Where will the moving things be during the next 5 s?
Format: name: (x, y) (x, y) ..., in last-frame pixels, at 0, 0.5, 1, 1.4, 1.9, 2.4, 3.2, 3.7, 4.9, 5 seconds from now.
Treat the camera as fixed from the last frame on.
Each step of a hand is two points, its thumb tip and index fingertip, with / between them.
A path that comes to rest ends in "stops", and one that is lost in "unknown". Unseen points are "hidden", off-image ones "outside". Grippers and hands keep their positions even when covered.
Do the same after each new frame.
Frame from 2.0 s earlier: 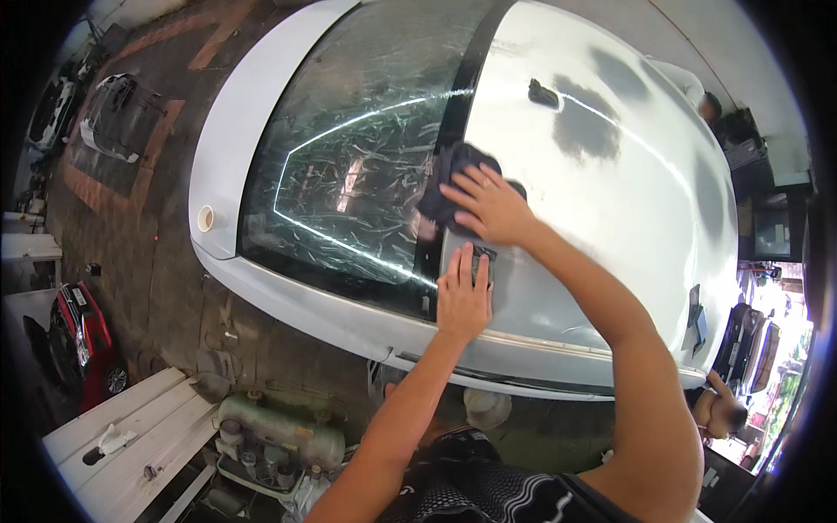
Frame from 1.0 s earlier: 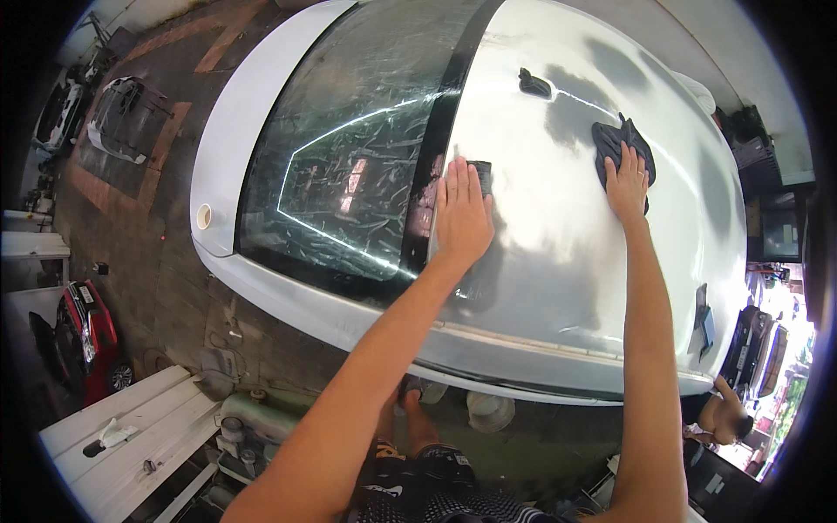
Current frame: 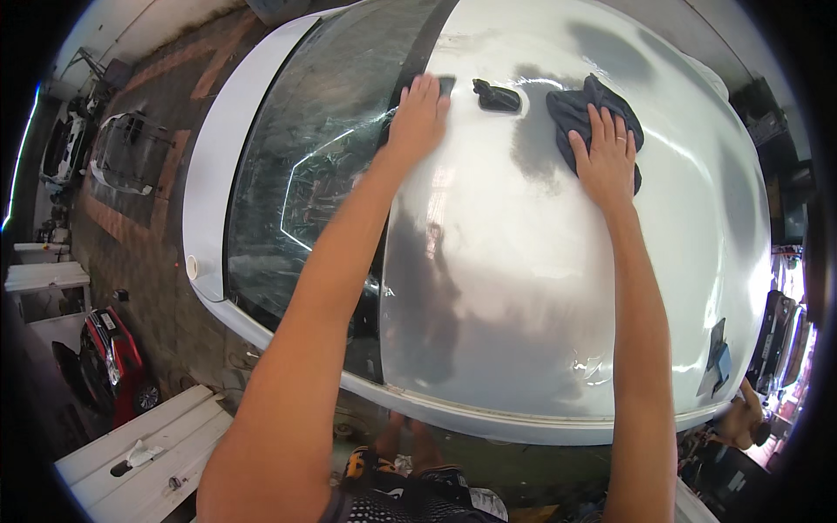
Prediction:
dark grey cloth: (597, 127) (594, 121) (587, 89) (453, 291) (447, 108) (464, 348) (371, 314) (498, 487) outside outside
small dark sandpaper piece: (439, 89) (436, 93) (415, 295) (313, 315) (316, 310) (312, 312) (318, 305) (302, 421) (619, 414) (619, 414)
left hand: (446, 103)/(434, 80) (447, 103)/(431, 80) (426, 321)/(408, 288) (332, 327)/(312, 307) (335, 326)/(313, 305) (331, 314)/(308, 296) (330, 303)/(311, 281) (298, 422)/(299, 410) outside outside

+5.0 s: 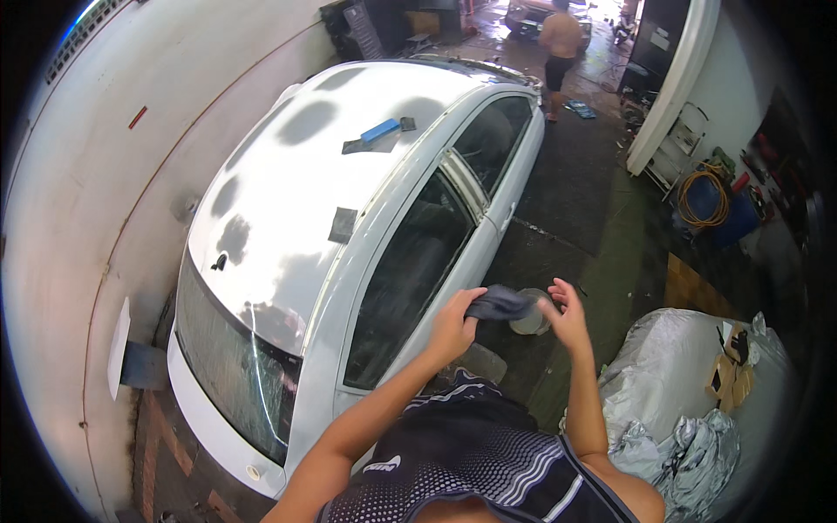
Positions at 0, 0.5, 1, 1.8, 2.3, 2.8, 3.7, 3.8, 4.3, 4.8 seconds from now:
dark grey cloth: (505, 305) (484, 319) (519, 339) (535, 375) (543, 346) (559, 326) (458, 323) (439, 335) (396, 355) (337, 356)
left hand: (475, 315)/(485, 296) (472, 306)/(482, 290) (501, 357)/(509, 338) (514, 385)/(541, 374) (533, 351)/(537, 344) (552, 327)/(562, 318) (437, 326)/(431, 326) (432, 335)/(420, 321) (370, 365)/(368, 362) (286, 338)/(287, 337)
right hand: (537, 303)/(548, 284) (486, 341)/(486, 319) (513, 328)/(506, 333) (511, 397)/(520, 398) (520, 361)/(526, 357) (541, 330)/(558, 321) (464, 306)/(460, 304) (441, 314)/(440, 309) (410, 336)/(413, 332) (343, 311)/(353, 307)

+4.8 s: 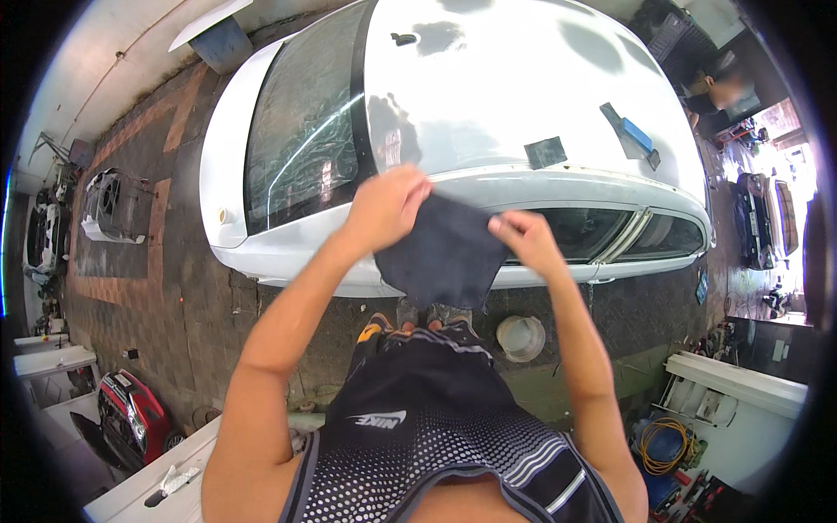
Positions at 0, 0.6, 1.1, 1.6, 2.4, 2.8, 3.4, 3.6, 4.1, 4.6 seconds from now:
dark grey cloth: (442, 254) (457, 114) (439, 36) (383, 79) (385, 79) (384, 65) (410, 151) (472, 150) (366, 112) (359, 308)
left hand: (426, 191)/(424, 188) (384, 143)/(359, 132) (386, 132)/(365, 121) (386, 130)/(365, 119) (379, 129)/(354, 123) (378, 127)/(353, 120) (330, 189)/(321, 183) (332, 294)/(326, 286) (341, 323)/(329, 314) (349, 309)/(357, 299)
right hand: (490, 227)/(494, 230) (432, 118)/(447, 90) (419, 34)/(421, 20) (361, 83)/(371, 68) (373, 96)/(371, 86) (369, 72)/(372, 57) (431, 188)/(412, 171) (484, 167)/(476, 144) (357, 125)/(358, 111) (371, 298)/(367, 306)

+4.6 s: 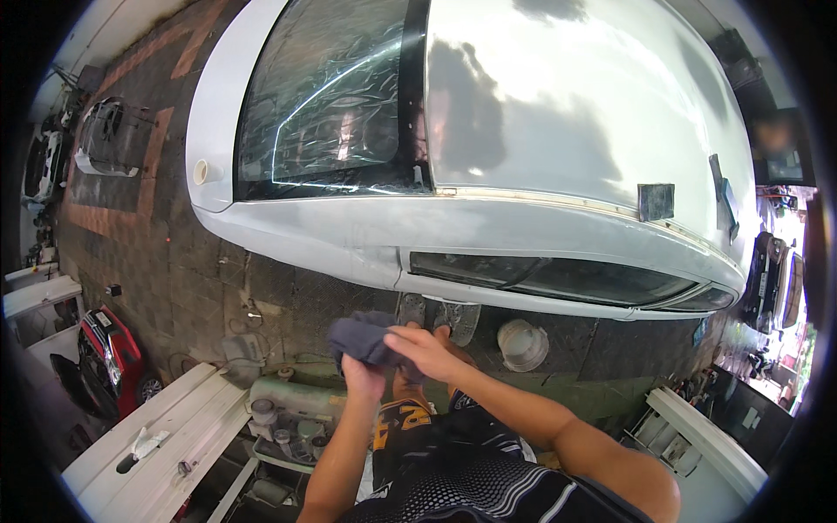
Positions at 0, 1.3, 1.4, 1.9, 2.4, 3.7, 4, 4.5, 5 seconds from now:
dark grey cloth: (368, 340) (621, 348) (587, 358) (637, 186) (629, 196) (634, 179) (534, 86) (451, 77) (637, 192)
small dark sandpaper piece: (655, 201) (655, 201) (655, 196) (410, 55) (457, 67) outside (335, 275) (315, 452) (288, 401)
left hand: (353, 335)/(365, 321) (634, 198)/(626, 178) (634, 191)/(626, 174) (424, 68)/(410, 55) (455, 79)/(446, 55) (418, 20)/(410, 10) (337, 294)/(331, 271) (318, 454)/(311, 445) (293, 409)/(285, 395)
right hand: (387, 338)/(378, 341) (628, 358)/(628, 332) (609, 358)/(608, 334) (624, 174)/(641, 164) (610, 194)/(625, 167) (607, 166)/(628, 144) (497, 101)/(490, 73) (434, 101)/(417, 80) (630, 212)/(618, 180)

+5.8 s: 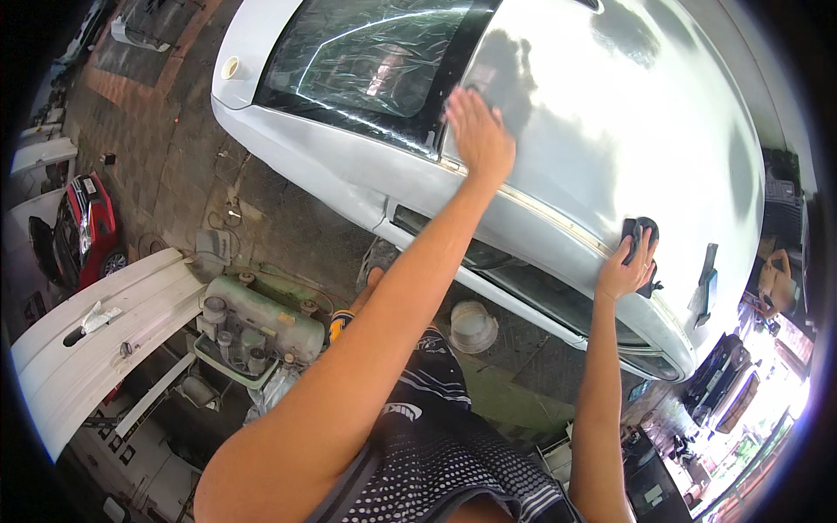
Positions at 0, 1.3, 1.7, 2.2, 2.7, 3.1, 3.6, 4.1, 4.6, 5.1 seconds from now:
dark grey cloth: (640, 251) (544, 57) (524, 175) (476, 142) (590, 218) (575, 199) (410, 136) (649, 294) (556, 232) (693, 270)
small dark sandpaper piece: (472, 102) (352, 287) (277, 329) (338, 237) (478, 155) (444, 155) (297, 277) (271, 273) (273, 241) (265, 270)
left hand: (498, 111)/(470, 89) (348, 306)/(346, 284) (277, 334)/(273, 321) (335, 248)/(341, 239) (479, 172)/(467, 135) (438, 181)/(435, 157) (292, 284)/(295, 272) (266, 281)/(267, 268) (262, 249)/(265, 235) (264, 274)/(264, 262)
right hand: (629, 238)/(642, 227) (504, 57)/(510, 40) (517, 204)/(505, 182) (462, 171)/(449, 145) (578, 208)/(592, 206) (557, 191)/(568, 175) (388, 160)/(374, 142) (639, 278)/(646, 272) (537, 201)/(542, 196) (722, 289)/(707, 271)

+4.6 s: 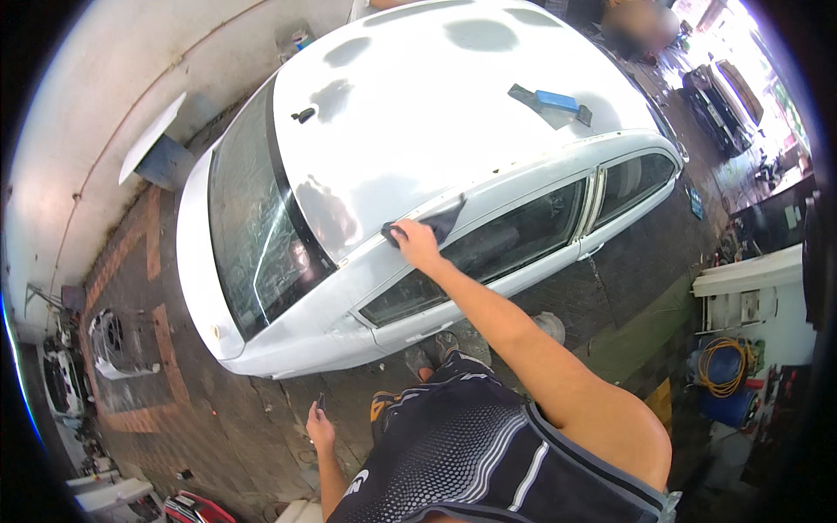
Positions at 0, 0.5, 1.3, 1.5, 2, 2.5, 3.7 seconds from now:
dark grey cloth: (429, 226) (499, 122) (513, 135) (513, 135) (513, 135) hidden hidden
small dark sandpaper piece: (320, 403) (337, 429) (348, 433) (356, 416) (371, 430) (322, 411) (385, 422)
left hand: (318, 412)/(314, 404) (338, 431)/(333, 425) (344, 428)/(342, 425) (353, 416)/(352, 416) (368, 430)/(367, 428) (321, 405)/(315, 404) (384, 422)/(381, 421)
right hand: (396, 229)/(396, 223) (529, 93)/(521, 103) (552, 369)/(554, 368) (558, 371)/(560, 371) (492, 326)/(493, 323) (555, 347)/(556, 348) (558, 381)/(559, 378)

